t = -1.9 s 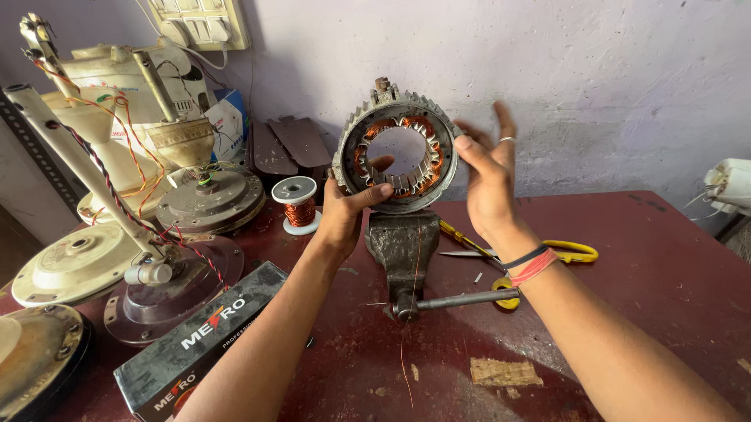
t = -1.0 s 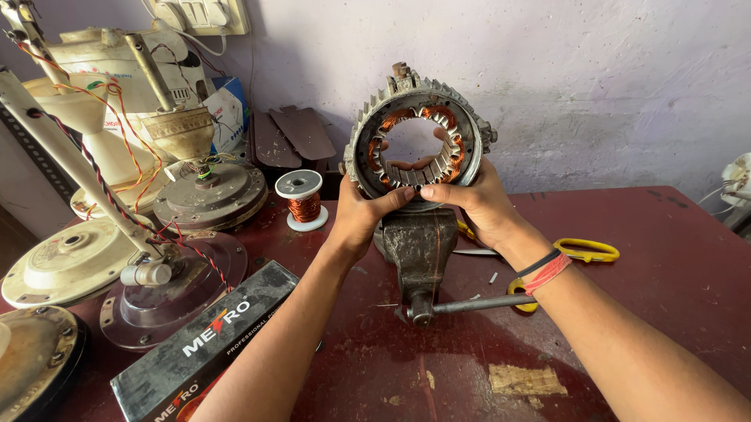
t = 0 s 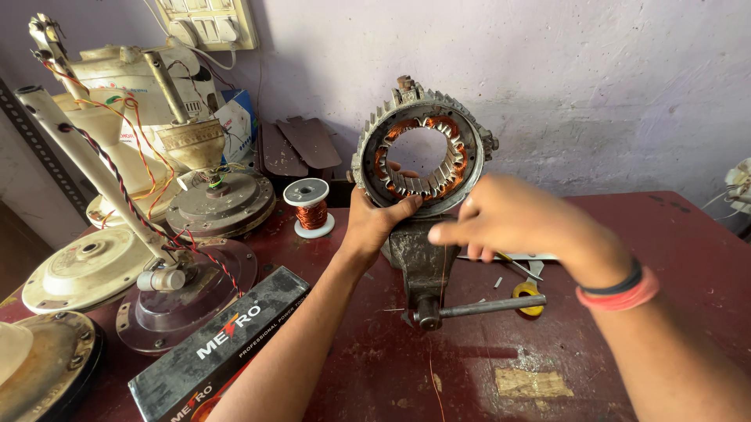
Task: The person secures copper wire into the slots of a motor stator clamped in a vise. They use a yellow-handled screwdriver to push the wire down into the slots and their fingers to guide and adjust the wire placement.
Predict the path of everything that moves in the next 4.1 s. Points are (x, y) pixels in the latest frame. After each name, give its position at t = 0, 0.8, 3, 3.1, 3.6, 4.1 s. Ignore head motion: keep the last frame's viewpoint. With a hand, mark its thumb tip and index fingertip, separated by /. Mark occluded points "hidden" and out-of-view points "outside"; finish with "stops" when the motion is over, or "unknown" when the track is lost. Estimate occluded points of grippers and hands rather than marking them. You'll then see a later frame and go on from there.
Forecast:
thin copper wire strand: (444, 258) (448, 273) (431, 273) (399, 371) (433, 270) (429, 241)
right hand: (432, 238)/(468, 247) outside outside (411, 319)/(413, 318) (427, 227)/(435, 229) (429, 300)/(440, 294)

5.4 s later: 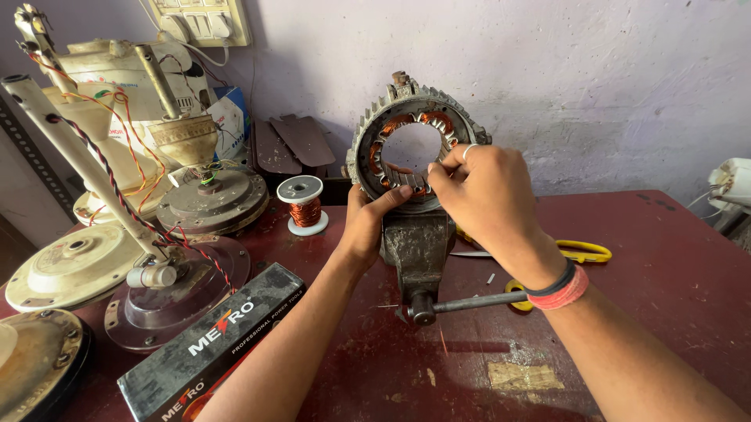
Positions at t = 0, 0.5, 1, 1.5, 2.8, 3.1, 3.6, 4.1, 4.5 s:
thin copper wire strand: (427, 172) (422, 161) (403, 173) (410, 181) (408, 194) (410, 199) (454, 266) (451, 258) (443, 337)
left hand: (406, 190)/(405, 178) (401, 188)/(398, 176) (403, 188)/(398, 173) (411, 192)/(405, 175) (398, 201)/(397, 167) (398, 185)/(396, 169) (408, 195)/(393, 168) (407, 193)/(397, 174) (413, 193)/(400, 173)
right hand: (432, 166)/(441, 170) (433, 165)/(441, 170) (412, 177)/(406, 167) (419, 183)/(415, 179) (423, 198)/(406, 187) (421, 206)/(406, 190) (435, 204)/(424, 194) (429, 199)/(422, 191) (469, 182)/(459, 183)

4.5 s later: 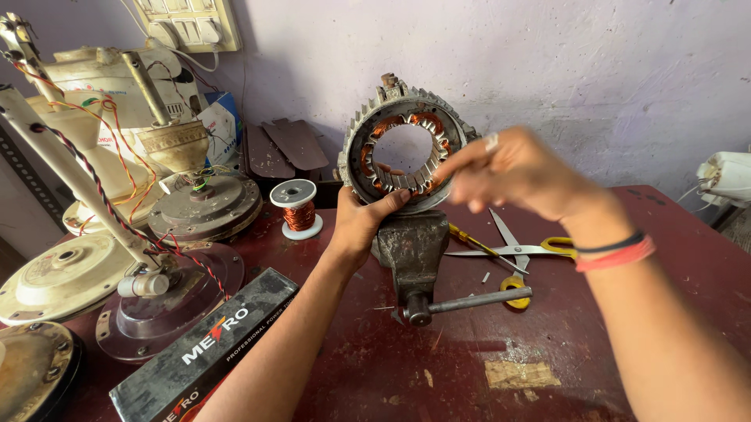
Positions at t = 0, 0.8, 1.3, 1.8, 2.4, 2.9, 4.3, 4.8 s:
yellow-handled screwdriver: (474, 243) (556, 109) (506, 123) (502, 142) (506, 138) (491, 167) (472, 163) (460, 259)
right hand: (461, 181)/(451, 183) (548, 128)/(550, 129) (441, 146)/(440, 146) (445, 166)/(451, 156) (448, 160)/(455, 155) (430, 182)/(438, 175) (427, 180)/(432, 179) (428, 218)/(434, 222)

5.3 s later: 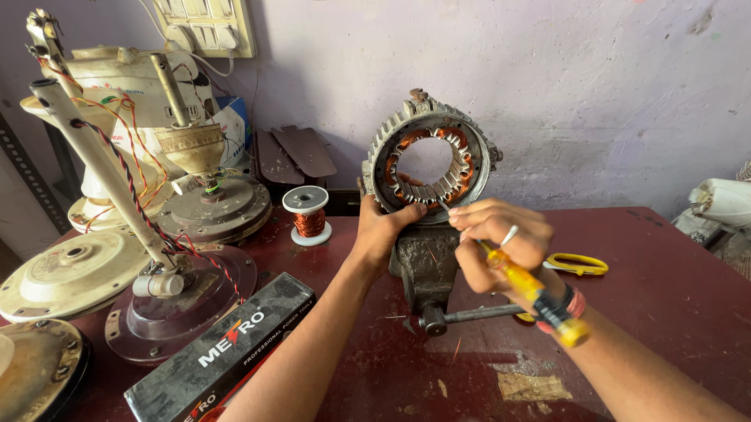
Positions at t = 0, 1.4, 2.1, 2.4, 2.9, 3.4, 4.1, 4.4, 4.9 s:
yellow-handled screwdriver: (516, 277) (478, 271) (489, 265) (504, 228) (507, 196) (534, 224) (533, 215) (530, 220) (495, 261)
left hand: (423, 210)/(411, 182) (431, 208)/(415, 181) (430, 208)/(424, 191) stops
right hand: (470, 231)/(476, 235) (448, 229)/(456, 231) (451, 226)/(457, 220) (462, 215)/(461, 208) (460, 204)/(457, 202) (463, 210)/(459, 202) (458, 205)/(464, 202) (455, 207)/(462, 204) (442, 220)/(455, 219)

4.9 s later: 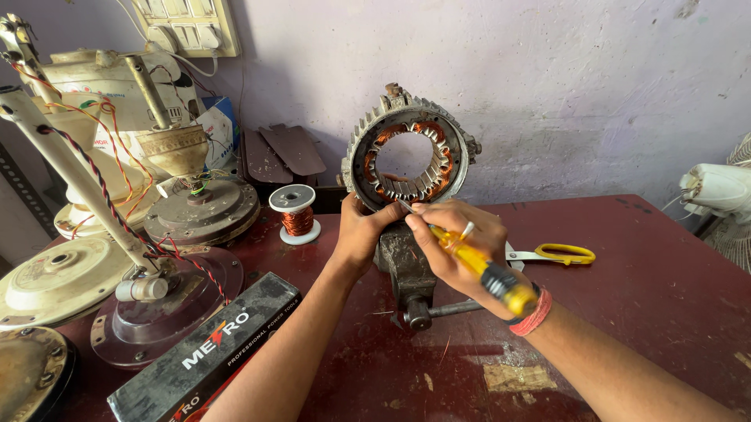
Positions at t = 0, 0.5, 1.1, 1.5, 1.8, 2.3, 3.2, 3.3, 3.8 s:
yellow-handled screwdriver: (467, 254) (449, 276) (423, 281) (403, 254) (411, 248) (443, 254) (494, 243) (499, 253) (462, 270)
thin copper wire strand: (446, 347) (433, 346) (436, 370) (424, 386) (438, 380) stops
right hand: (414, 215)/(426, 215) (402, 230)/(409, 218) (390, 239)/(394, 226) (386, 230)/(387, 213) (383, 210)/(397, 215) (404, 217)/(410, 222) (436, 223)/(442, 222) (437, 225)/(442, 225) (421, 225)/(425, 220)

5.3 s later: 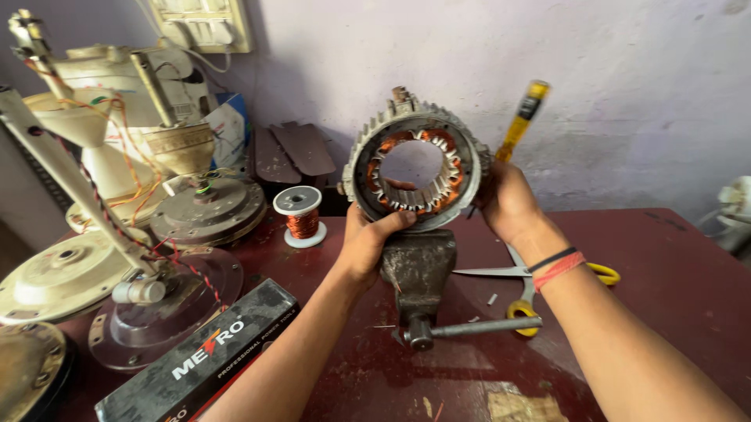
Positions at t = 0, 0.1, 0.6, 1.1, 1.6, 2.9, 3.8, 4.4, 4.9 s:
yellow-handled screwdriver: (512, 138) (505, 143) (492, 139) (495, 140) (511, 166) (486, 196) (486, 195) (478, 241) (489, 267)
thin copper wire strand: (438, 410) hidden hidden hidden hidden (443, 393) stops
left hand: (412, 219)/(406, 188) (412, 218)/(405, 188) (411, 216)/(396, 185) (412, 216)/(396, 188) (412, 216)/(391, 183) (411, 219)/(404, 198) (412, 215)/(397, 187) (410, 217)/(400, 192) (411, 216)/(403, 194)
right hand: (481, 155)/(462, 155) (471, 161)/(444, 159) (457, 160)/(421, 161) (456, 166)/(429, 170) (481, 174)/(433, 167) (426, 216)/(428, 191) (434, 217)/(437, 191) (484, 239)/(484, 246) (497, 219)/(497, 216)

